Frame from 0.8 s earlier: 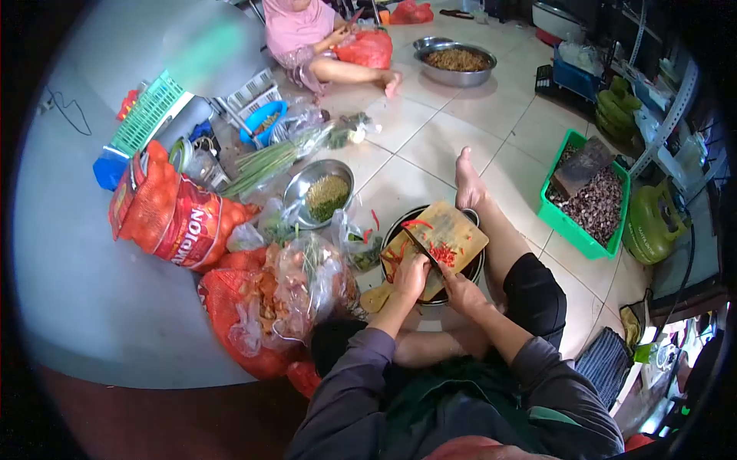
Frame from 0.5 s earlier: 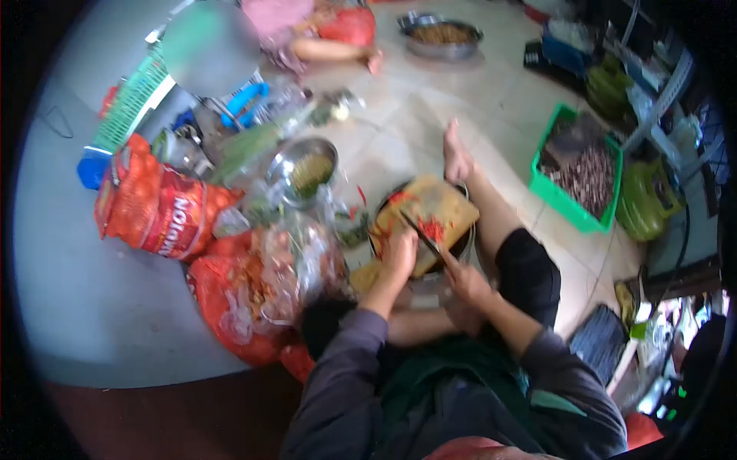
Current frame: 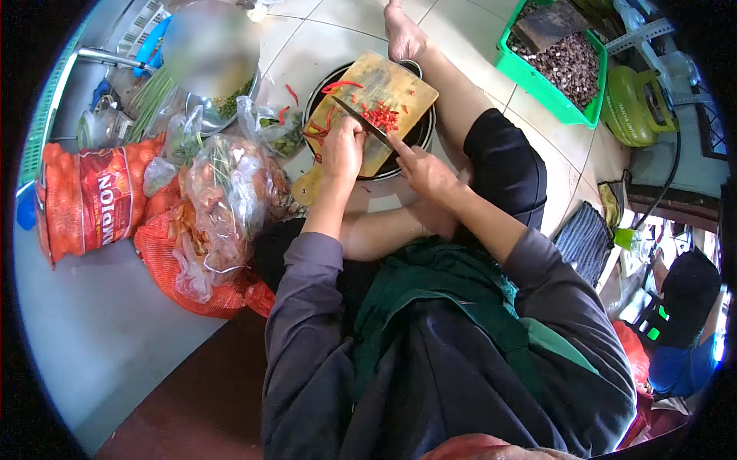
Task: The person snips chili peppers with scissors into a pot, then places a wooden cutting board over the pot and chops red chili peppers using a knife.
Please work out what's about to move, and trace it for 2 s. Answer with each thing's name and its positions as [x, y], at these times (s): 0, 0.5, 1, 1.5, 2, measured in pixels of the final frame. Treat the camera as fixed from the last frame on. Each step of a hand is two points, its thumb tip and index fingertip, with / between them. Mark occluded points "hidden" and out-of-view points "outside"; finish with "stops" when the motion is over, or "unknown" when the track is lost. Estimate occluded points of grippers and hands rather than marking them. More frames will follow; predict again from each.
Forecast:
kitchen knife: [368, 125] [368, 131] [371, 133] [368, 132] [414, 100]
right hand: [401, 165]/[396, 135] [400, 172]/[393, 142] [405, 171]/[396, 143] [402, 172]/[393, 144] [442, 142]/[440, 123]

